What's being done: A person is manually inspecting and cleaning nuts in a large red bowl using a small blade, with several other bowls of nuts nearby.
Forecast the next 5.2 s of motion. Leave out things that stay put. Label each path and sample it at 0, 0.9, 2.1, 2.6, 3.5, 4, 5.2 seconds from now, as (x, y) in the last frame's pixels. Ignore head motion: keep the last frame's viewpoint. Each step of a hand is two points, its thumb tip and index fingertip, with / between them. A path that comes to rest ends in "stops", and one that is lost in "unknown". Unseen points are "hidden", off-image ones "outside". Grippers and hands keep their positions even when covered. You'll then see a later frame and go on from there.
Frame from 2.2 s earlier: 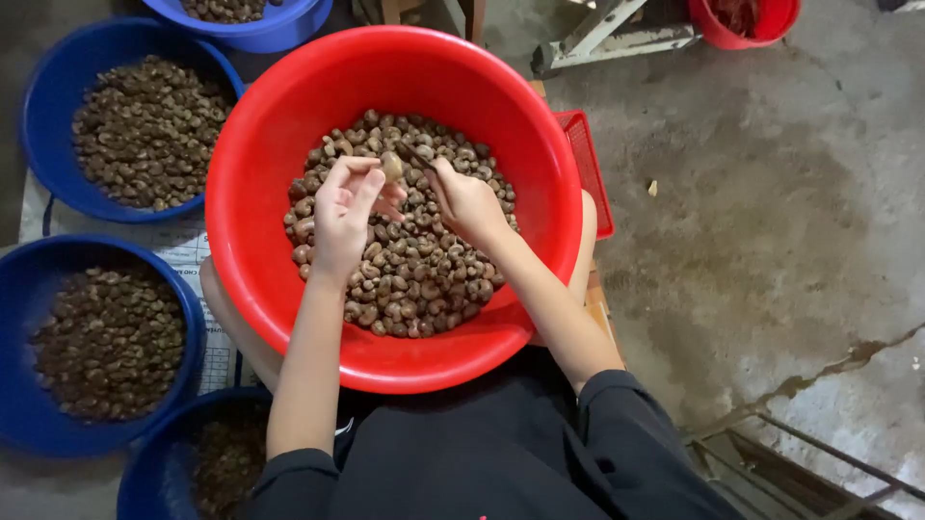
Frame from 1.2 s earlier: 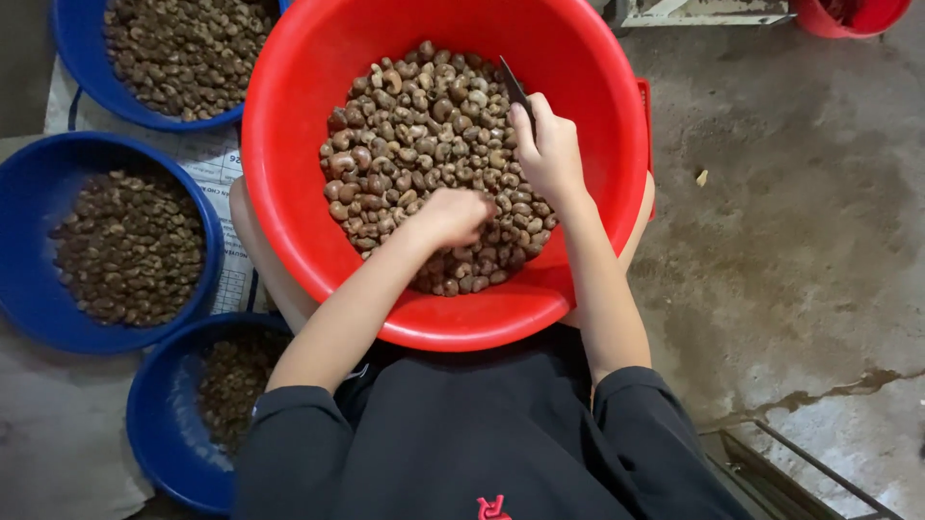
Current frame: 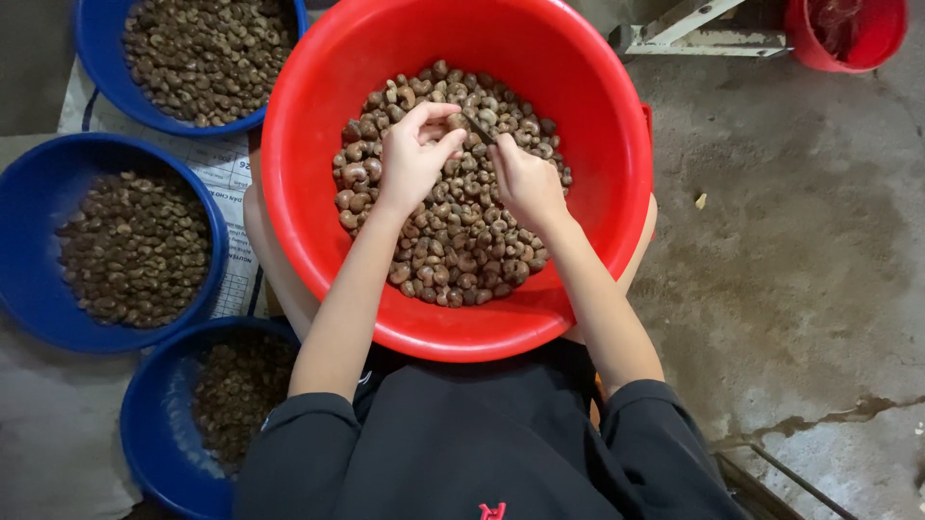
small dark knife: (480, 129) (539, 103) (501, 88) (490, 111) (483, 122) stops
brown cashew nut: (455, 124) (505, 145) (457, 112) (467, 110) (463, 111) (466, 121) (453, 112)
left hand: (462, 131)/(459, 110) (502, 158)/(493, 141) (455, 124)/(452, 109) (468, 122)/(461, 106) (466, 122)/(458, 109) (469, 134)/(463, 115) (456, 125)/(449, 106)
right hand: (492, 152)/(497, 153) (513, 133)/(514, 129) (508, 113)/(506, 116) (499, 135)/(503, 134) (491, 143)/(493, 152) (494, 144)/(496, 152) (495, 147)/(501, 147)

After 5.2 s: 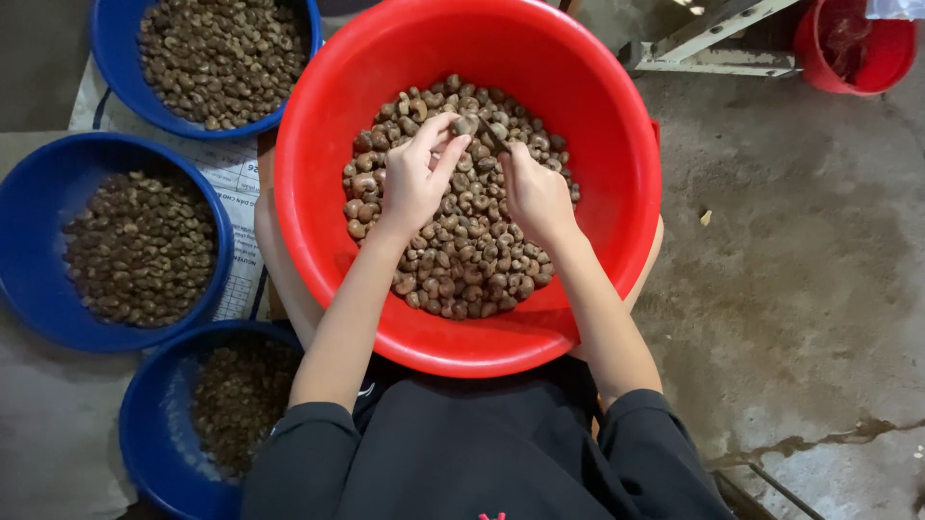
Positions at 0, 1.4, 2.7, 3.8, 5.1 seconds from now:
small dark knife: (493, 136) (505, 135) (496, 143) (513, 133) (511, 148)
brown cashew nut: (462, 126) (461, 122) (478, 136) (485, 144) (493, 149)
left hand: (466, 139)/(459, 119) (463, 135)/(453, 116) (480, 146)/(475, 135) (478, 150)/(486, 156) (488, 158)/(490, 143)

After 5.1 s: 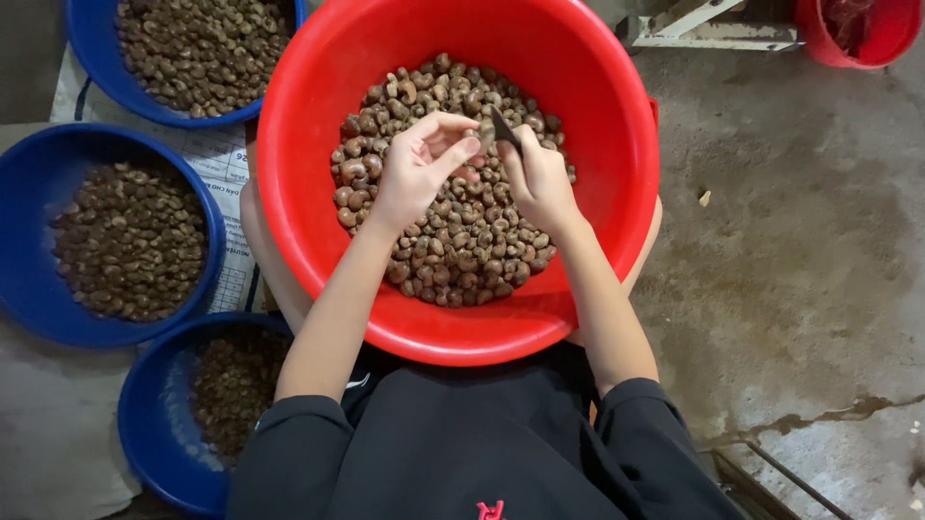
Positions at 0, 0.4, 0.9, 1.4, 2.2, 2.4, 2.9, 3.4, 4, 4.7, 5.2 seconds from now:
small dark knife: (503, 130) (513, 130) (567, 111) (725, 154) (507, 101) (514, 100) (477, 123) (480, 123) (498, 116) (506, 111) (500, 117)
brown cashew nut: (483, 131) (471, 117) (528, 146) hidden hidden hidden hidden hidden hidden hidden hidden
brown cashew nut: hidden hidden hidden hidden (480, 119) (485, 117) (448, 114) (454, 116) (457, 110) (478, 124) (465, 121)
left hand: (478, 140)/(480, 125) (461, 127)/(464, 113) (509, 168)/(510, 137) (474, 142)/(476, 136) (475, 130)/(481, 107) (481, 137)/(482, 106) (457, 121)/(451, 98) (463, 128)/(454, 106) (454, 114)/(461, 118) (472, 130)/(483, 133) (470, 136)/(463, 116)
right hand: (506, 143)/(503, 154) (506, 152)/(502, 153) (529, 137)/(531, 130) (706, 144)/(709, 155) (485, 124)/(488, 111) (491, 124)/(492, 120) (492, 144)/(502, 144) (494, 146)/(505, 147) (509, 140)/(517, 139) (514, 132)/(525, 137) (505, 140)/(519, 145)

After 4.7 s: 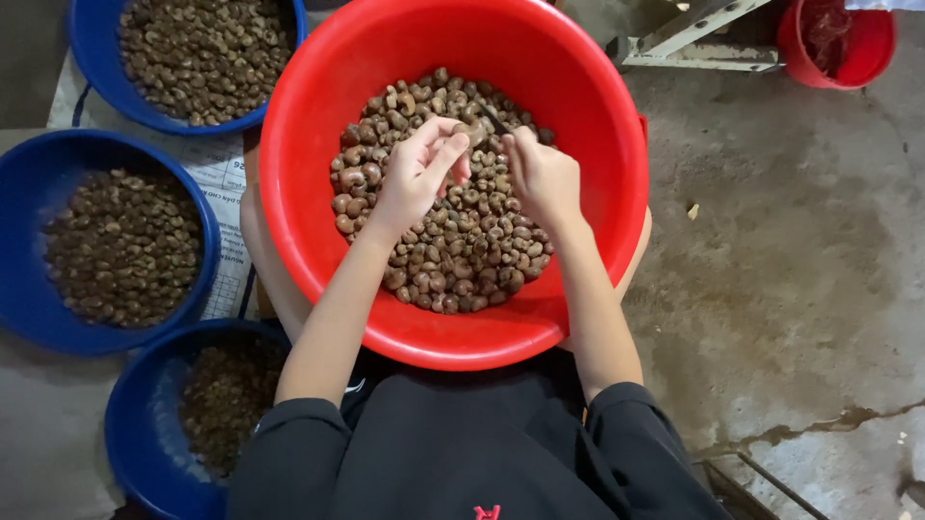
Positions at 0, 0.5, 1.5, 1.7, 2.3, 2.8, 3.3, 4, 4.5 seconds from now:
small dark knife: (496, 121) (490, 127) (517, 126) (510, 124) (479, 118) (488, 124) (488, 122) (509, 122) (503, 118)
brown cashew nut: (468, 133) (456, 130) (489, 141) (485, 135) (451, 109) (451, 112) (459, 125) (474, 151) (460, 129)
left hand: (463, 139)/(473, 142) (461, 145)/(454, 125) (480, 146)/(490, 135) (475, 143)/(484, 134) (449, 126)/(448, 112) (441, 118)/(447, 120) (458, 136)/(451, 119) (478, 156)/(478, 139) (466, 143)/(469, 150)
right hand: (503, 141)/(514, 147) (495, 150)/(508, 154) (486, 142)/(496, 126) (504, 135)/(494, 129) (490, 147)/(500, 154) (496, 146)/(501, 151) (499, 145)/(508, 152) (491, 143)/(485, 133) (512, 142)/(500, 149)

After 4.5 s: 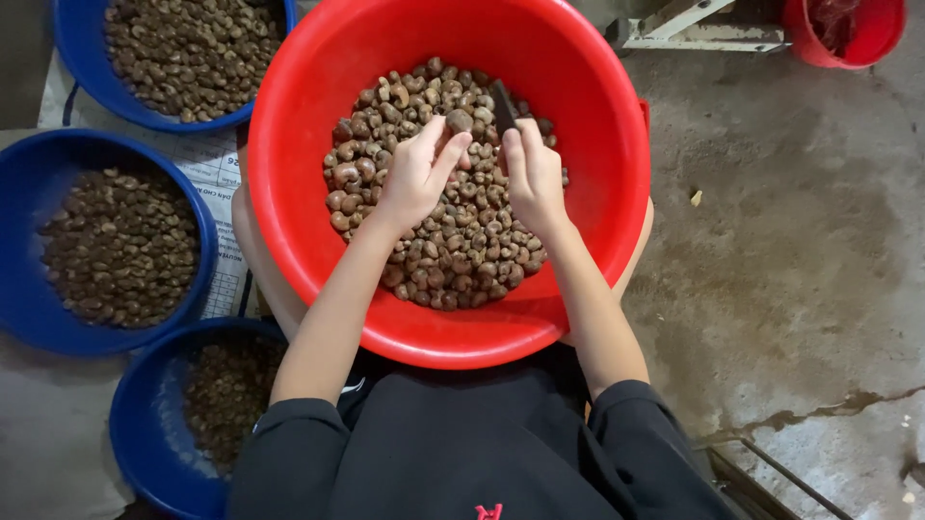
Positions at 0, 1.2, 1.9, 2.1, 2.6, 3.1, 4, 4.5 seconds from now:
small dark knife: (503, 110) (488, 125) (598, 93) (724, 117) (594, 79) (464, 116) (479, 114) (487, 115)
brown cashew nut: (458, 121) (463, 135) (554, 124) (677, 132) hidden hidden hidden hidden
left hand: (465, 136)/(468, 143) (465, 150)/(456, 134) (467, 150)/(463, 127) (431, 163)/(428, 157) (445, 117)/(452, 110) (452, 118)/(445, 93) (454, 125)/(442, 109) (454, 117)/(445, 107)
right hand: (513, 135)/(501, 141) (497, 144)/(505, 150) (567, 102)/(563, 108) (698, 115)/(694, 125) (609, 91)/(585, 99) (476, 141)/(478, 133) (489, 137)/(498, 137) (495, 136)/(504, 134)

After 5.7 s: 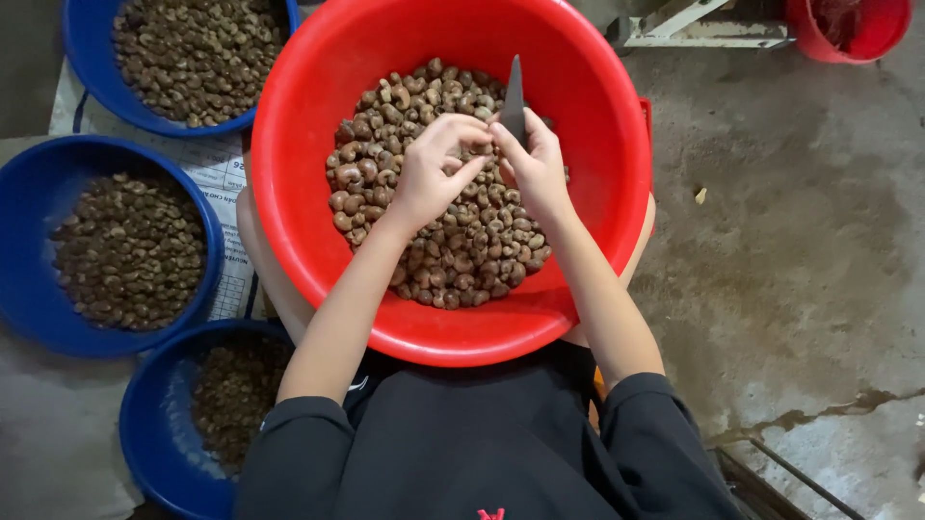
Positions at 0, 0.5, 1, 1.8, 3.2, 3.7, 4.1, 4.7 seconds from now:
small dark knife: (513, 103) (495, 108) (483, 118) (478, 120) (494, 116) (485, 122) (487, 125) (495, 120)
brown cashew nut: (484, 146) (469, 113) (454, 103) (454, 102) (457, 109) (467, 125) (470, 126) (463, 121)
left hand: (486, 154)/(492, 136) (464, 125)/(464, 108) (456, 121)/(451, 105) (452, 115)/(450, 104) (460, 123)/(465, 108) (467, 140)/(462, 128) (470, 139)/(465, 119) (452, 127)/(469, 152)
right hand: (495, 126)/(490, 126) (498, 131)/(501, 122) (490, 144)/(495, 129) (487, 146)/(493, 138) (502, 134)/(494, 135) (494, 139)/(492, 145) (493, 144)/(496, 146) (504, 139)/(503, 141)

